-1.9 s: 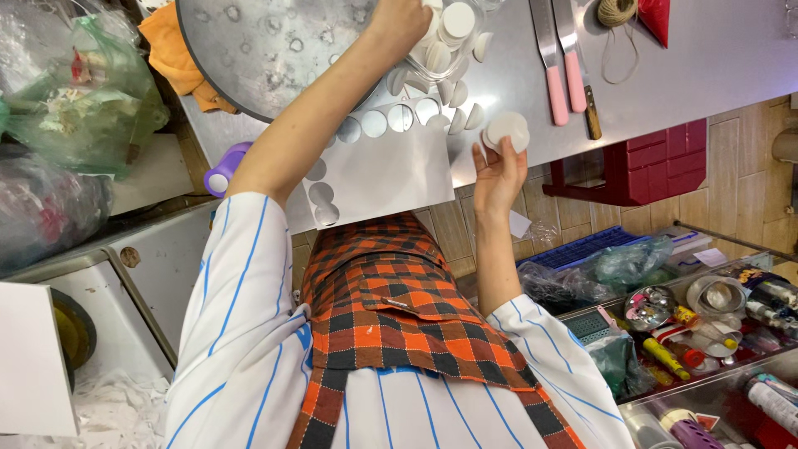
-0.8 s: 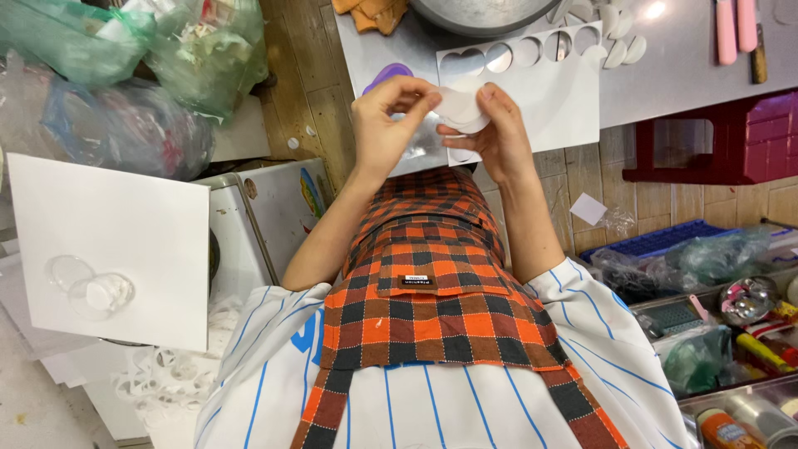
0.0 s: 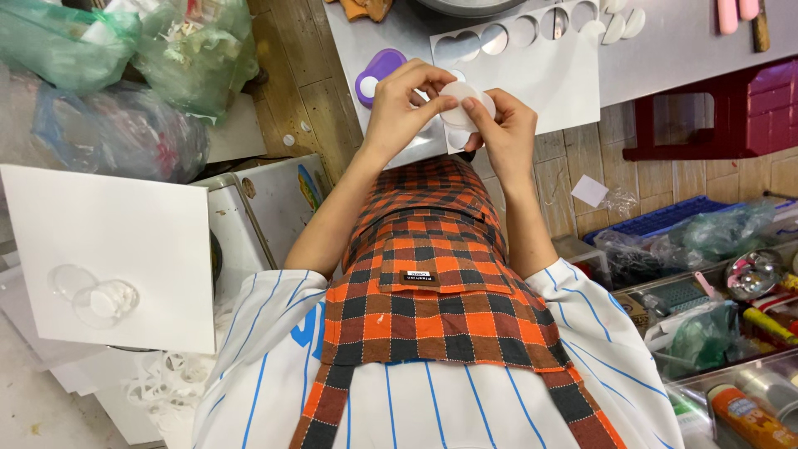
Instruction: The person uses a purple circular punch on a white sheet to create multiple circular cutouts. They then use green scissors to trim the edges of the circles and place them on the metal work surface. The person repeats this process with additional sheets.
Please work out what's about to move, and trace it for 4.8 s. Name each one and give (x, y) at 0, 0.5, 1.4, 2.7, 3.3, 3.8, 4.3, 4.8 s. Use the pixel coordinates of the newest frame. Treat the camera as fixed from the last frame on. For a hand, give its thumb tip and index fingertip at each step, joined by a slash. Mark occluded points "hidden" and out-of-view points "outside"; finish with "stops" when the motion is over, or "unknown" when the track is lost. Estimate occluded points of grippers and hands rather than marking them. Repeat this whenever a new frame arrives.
bunch of white paper circles: (465, 106) (470, 90) (462, 98) (435, 83) (463, 101) (469, 76) (514, 19) hidden
notched white paper circle: hidden (417, 109) (417, 109) (417, 109) (417, 109) (417, 109) (417, 109) (398, 88)
left hand: (451, 103)/(448, 82) (413, 56)/(417, 46) (449, 85)/(438, 78) (425, 81)/(408, 53) (462, 103)/(474, 62) (461, 86)/(483, 46) (490, 29)/outside (401, 109)/(401, 100)
right hand: (468, 101)/(466, 107) (463, 106)/(463, 95) (457, 112)/(460, 99) (476, 89)/(451, 89) (480, 72)/(449, 64) (490, 57)/(464, 40) (528, 14)/(536, 1) outside

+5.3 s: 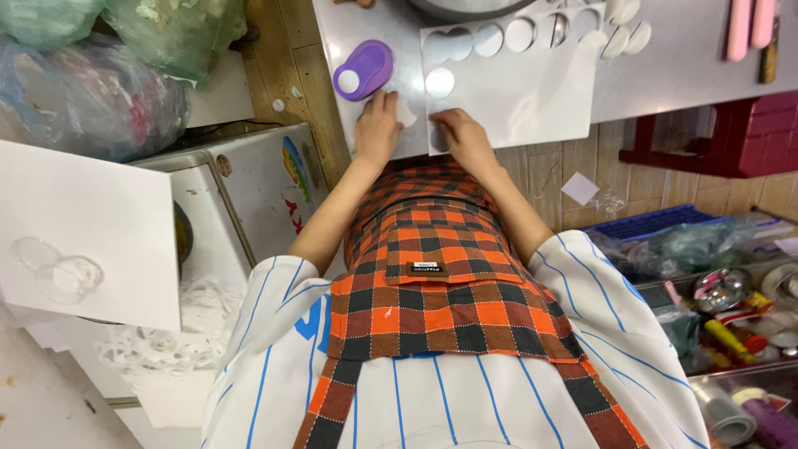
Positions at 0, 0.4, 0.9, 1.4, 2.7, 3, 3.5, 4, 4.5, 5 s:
notched white paper circle: (404, 114) (413, 121) (410, 130) (423, 181) (421, 178) (421, 176) (418, 174) (425, 185) (398, 189) (295, 266)
left hand: (399, 127)/(394, 94) (402, 119)/(399, 96) (400, 120)/(394, 107) (416, 168)/(414, 159) (407, 164)/(391, 157) (411, 169)/(394, 152) (410, 172)/(404, 151) (405, 167)/(407, 159) (397, 175)/(390, 143) (302, 250)/(291, 239)
right hand: (445, 127)/(436, 116) (417, 130)/(422, 117) (421, 125)/(423, 128) (433, 164)/(417, 147) (426, 162)/(427, 155) (428, 160)/(428, 153) (429, 160)/(429, 150) (438, 163)/(429, 158) (425, 159)/(427, 156) (338, 226)/(338, 222)

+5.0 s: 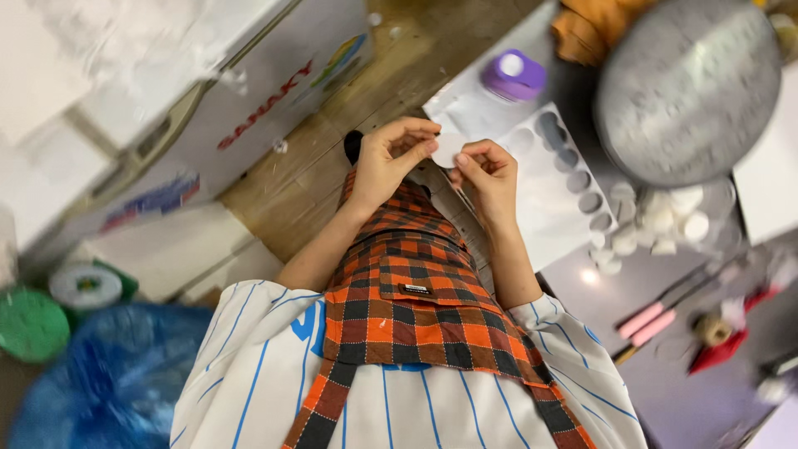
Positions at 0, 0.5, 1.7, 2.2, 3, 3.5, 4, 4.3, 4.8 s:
white sheet with punched holes: (546, 193) (546, 193) (543, 125) (539, 108) (565, 101) (576, 98) stops
green-handled scissors: hidden hidden hidden hidden hidden hidden (571, 221) (472, 147) (334, 148)
notched white paper circle: (448, 147) (323, 129) (468, 137) (513, 121) (496, 126) (498, 125) (481, 88) (462, 49) (301, 92)
left hand: (435, 143)/(436, 127) (307, 133)/(298, 105) (462, 133)/(480, 114) (508, 118)/(524, 103) (497, 122)/(511, 111) (496, 121)/(509, 110) (507, 94)/(520, 78) (453, 51)/(456, 22) (297, 101)/(290, 80)
right hand: (462, 156)/(461, 153) (342, 148)/(342, 130) (513, 168)/(534, 160) (548, 154)/(575, 149) (608, 117)/(621, 124) (557, 182)/(569, 181) (561, 243)/(576, 235) (454, 173)/(465, 142) (325, 185)/(325, 154)

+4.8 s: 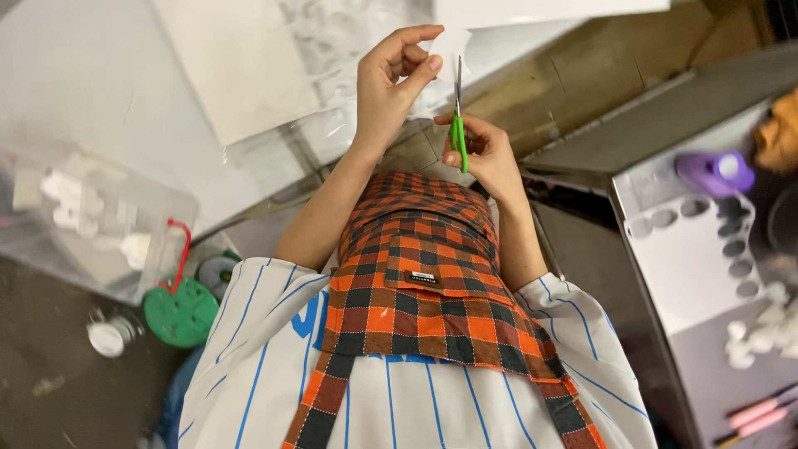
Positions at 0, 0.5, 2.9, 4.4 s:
white sheet with punched holes: (692, 262) (692, 262) (692, 262) outside
green-handled scissors: (458, 121) (420, 115) outside outside
notched white paper circle: (448, 50) (404, 50) hidden hidden
left hand: (439, 59)/(440, 32) (403, 60)/(404, 35) (299, 27)/(302, 23) (614, 168)/(602, 169)
right hand: (440, 160)/(439, 123) (403, 151)/(408, 125) outside (662, 225)/(663, 219)

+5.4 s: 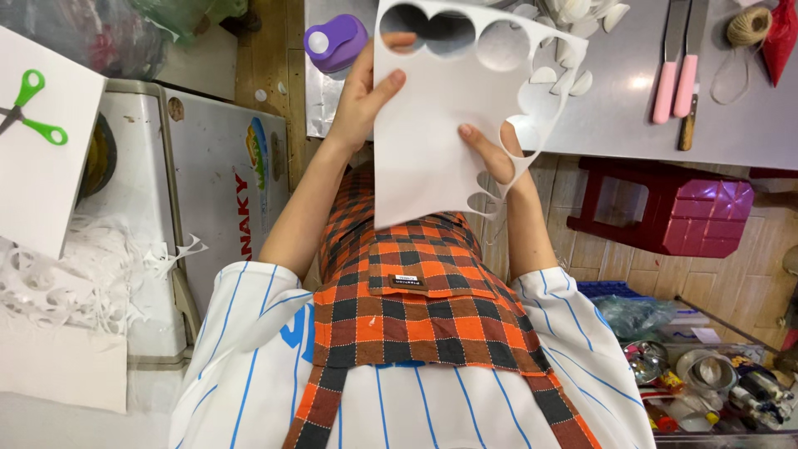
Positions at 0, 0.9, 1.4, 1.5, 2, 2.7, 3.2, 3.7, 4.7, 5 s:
purple circle punch: (334, 44) (369, 72) (367, 77) (366, 75) (370, 78) (368, 79) (373, 78) (375, 86) (378, 98) (378, 98)
white sheet with punched holes: (451, 110) (426, 115) (422, 103) (415, 99) (397, 102) (396, 89) (401, 97) (408, 90) (401, 88) (399, 79)
left hand: (401, 72)/(407, 47) (364, 70)/(367, 50) (360, 29)/(347, 36) (355, 29)/(346, 38) (344, 40)/(334, 34) (339, 36)/(337, 37) (339, 41)/(349, 44) (357, 46)/(349, 42) (358, 50)/(353, 55) (350, 54)/(354, 55)
right hand: (463, 129)/(467, 122) (440, 119)/(454, 108) (439, 111)/(450, 109) (432, 109)/(443, 104) (413, 109)/(418, 104) (412, 109)/(419, 101) (418, 113)/(425, 110) (427, 109)/(435, 100) (423, 109)/(429, 106) (424, 109)/(429, 106)

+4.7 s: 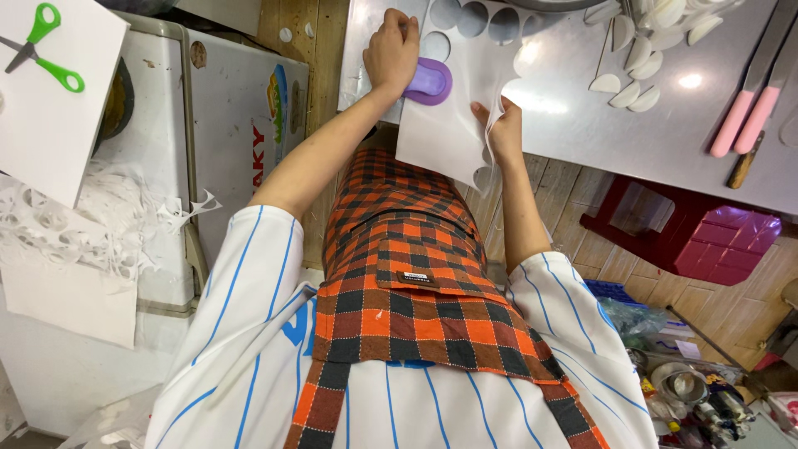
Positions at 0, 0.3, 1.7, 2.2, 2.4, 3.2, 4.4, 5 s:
white sheet with punched holes: (461, 90) (463, 83) (464, 75) (472, 68) (473, 65) (473, 62) stops
left hand: (412, 22)/(404, 25) (403, 25)/(407, 26) (410, 38)/(407, 31) (404, 37)/(411, 33) (401, 38)/(409, 39) (420, 44)/(419, 39) (422, 49)/(418, 43) (415, 44)/(417, 50)
right hand: (472, 104)/(478, 99) (473, 104)/(478, 99) (483, 78)/(488, 75) (488, 74)/(495, 71) (487, 75)/(494, 73) (504, 52)/(510, 50) (500, 57)/(505, 55) (504, 57)/(511, 53)

